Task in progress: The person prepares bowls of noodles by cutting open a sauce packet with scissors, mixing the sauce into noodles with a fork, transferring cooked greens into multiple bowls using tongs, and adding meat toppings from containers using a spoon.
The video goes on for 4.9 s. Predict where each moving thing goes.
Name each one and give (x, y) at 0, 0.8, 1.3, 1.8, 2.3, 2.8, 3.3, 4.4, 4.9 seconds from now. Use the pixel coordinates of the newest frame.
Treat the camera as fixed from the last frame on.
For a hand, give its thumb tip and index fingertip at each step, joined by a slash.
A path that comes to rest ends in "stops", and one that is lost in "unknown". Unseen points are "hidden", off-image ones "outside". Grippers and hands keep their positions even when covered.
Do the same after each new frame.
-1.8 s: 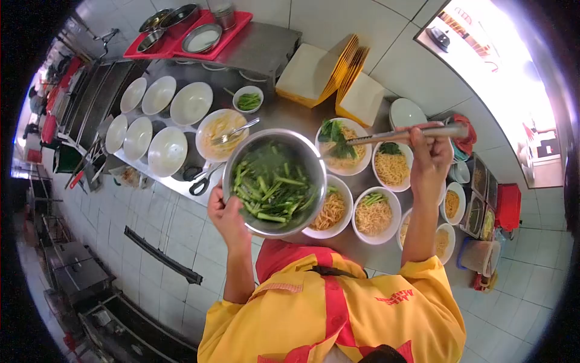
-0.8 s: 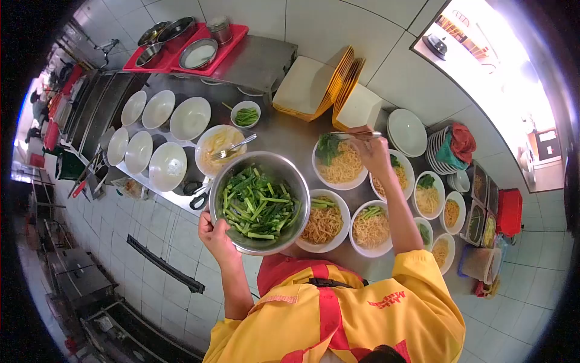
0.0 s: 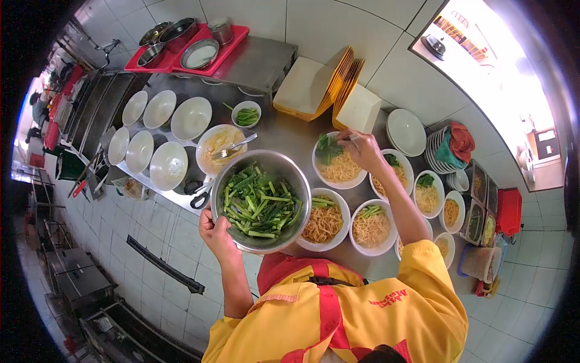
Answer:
steel bowl of greens: (261, 201) (264, 199) (267, 199) (263, 202) (235, 210) (254, 209) (275, 210) (226, 218) (236, 215)
metal tongs: (346, 138) (346, 135) (351, 137) (367, 153) (332, 200) (339, 199) (319, 229) (353, 201) (347, 214)
left hand: (224, 220)/(219, 222) (227, 217)/(221, 219) (228, 217)/(223, 220) (224, 220)/(219, 223) (201, 232)/(195, 236) (219, 227)/(213, 229) (241, 224)/(234, 227) (195, 240)/(190, 244) (201, 237)/(194, 239)
right hand: (346, 144)/(345, 145) (350, 138)/(346, 132) (352, 143)/(348, 141) (362, 152)/(367, 152) (333, 203)/(329, 200) (336, 207)/(335, 198) (310, 230)/(309, 227) (352, 201)/(350, 198) (345, 216)/(347, 211)

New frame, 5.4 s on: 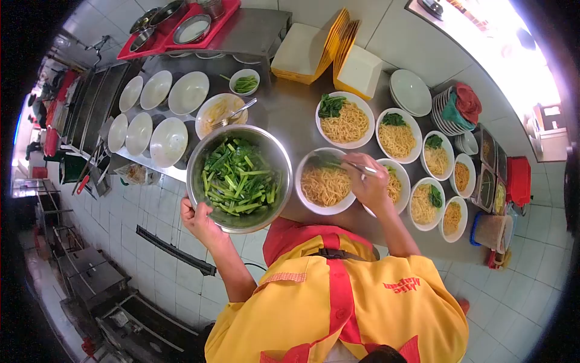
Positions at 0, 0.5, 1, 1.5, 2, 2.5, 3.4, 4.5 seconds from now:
steel bowl of greens: (239, 179) (246, 175) (276, 179) (287, 174) (351, 175) (325, 174) (373, 199) (369, 196)
metal tongs: (352, 165) (354, 163) (308, 185) (319, 173) (400, 175) (432, 180) (429, 186) (378, 175)
clump of cooked greens: (323, 162) (327, 163) (349, 163) stops
left hand: (205, 206)/(199, 210) (210, 203)/(204, 206) (233, 198)/(228, 191) (245, 190)/(240, 169) (308, 172)/(302, 173) (281, 184)/(274, 184) (335, 203)/(335, 203) (334, 206)/(329, 207)
right hand: (347, 168)/(349, 161) (350, 172)/(350, 167) (308, 192)/(314, 181) (328, 192)/(333, 178) (397, 175)/(404, 168) (434, 181)/(432, 179) (437, 196)/(448, 189) (393, 185)/(400, 177)

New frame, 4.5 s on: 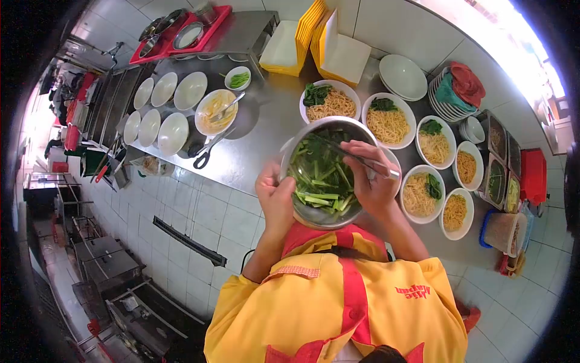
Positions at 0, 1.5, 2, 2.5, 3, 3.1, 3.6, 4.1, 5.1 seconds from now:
steel bowl of greens: (329, 172) (315, 167) (285, 167) (290, 168) (292, 167) (302, 169) (240, 89) (234, 17) (241, 14)
metal tongs: (353, 156) (428, 145) (414, 159) (401, 162) (398, 158) (396, 167) (236, 75) hidden hidden
left hand: (292, 182)/(285, 182) (272, 177)/(266, 177) (241, 188)/(234, 189) (246, 186)/(236, 189) (242, 185)/(234, 184) (249, 183)/(241, 181) (189, 109)/(189, 111) (213, 34)/(206, 31) (359, 196)/(359, 192)
right hand: (352, 160)/(356, 149) (436, 140)/(436, 138) (414, 161)/(413, 155) (402, 163)/(401, 154) (403, 159)/(411, 154) (390, 158)/(403, 155) (403, 166)/(415, 165) (421, 225)/(423, 232) (492, 130)/(492, 131)

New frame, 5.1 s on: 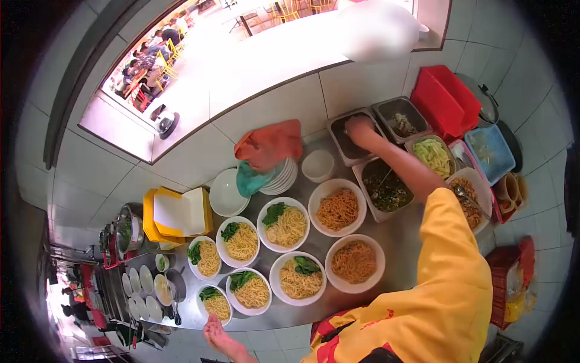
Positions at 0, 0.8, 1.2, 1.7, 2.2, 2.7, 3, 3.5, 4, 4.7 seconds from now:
metal serving spoon: (349, 132) (360, 141) (366, 136) (303, 187) (286, 223) (355, 128) (357, 137) (367, 135) (287, 216) (332, 160)
left hand: (210, 327)/(211, 323) (241, 287)/(240, 282) (235, 294)/(233, 289) (265, 270)/(259, 260) (256, 285)/(251, 276) (254, 290)/(248, 280) (257, 284)/(252, 274) (255, 286)/(250, 274) (268, 278)/(262, 267) (257, 295)/(258, 289)
right hand: (349, 130)/(352, 129) (360, 141)/(360, 140) (373, 135)/(374, 136) (311, 189)/(313, 187) (299, 229)/(291, 225) (363, 127)/(362, 124) (358, 141)/(357, 139) (373, 133)/(374, 133) (303, 226)/(295, 220) (344, 162)/(345, 162)

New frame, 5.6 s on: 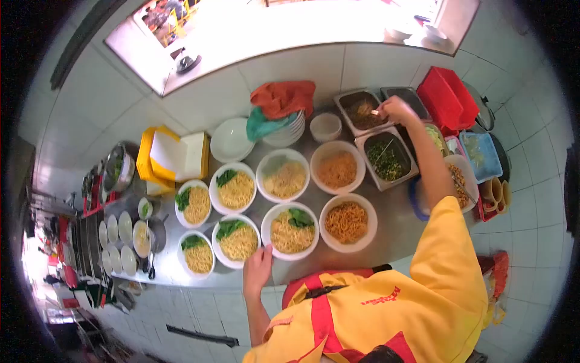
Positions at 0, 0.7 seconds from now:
metal serving spoon: (372, 112) (292, 231)
left hand: (269, 247)/(270, 258) (263, 251)/(259, 245)
right hand: (380, 112)/(377, 113) (311, 235)/(299, 229)

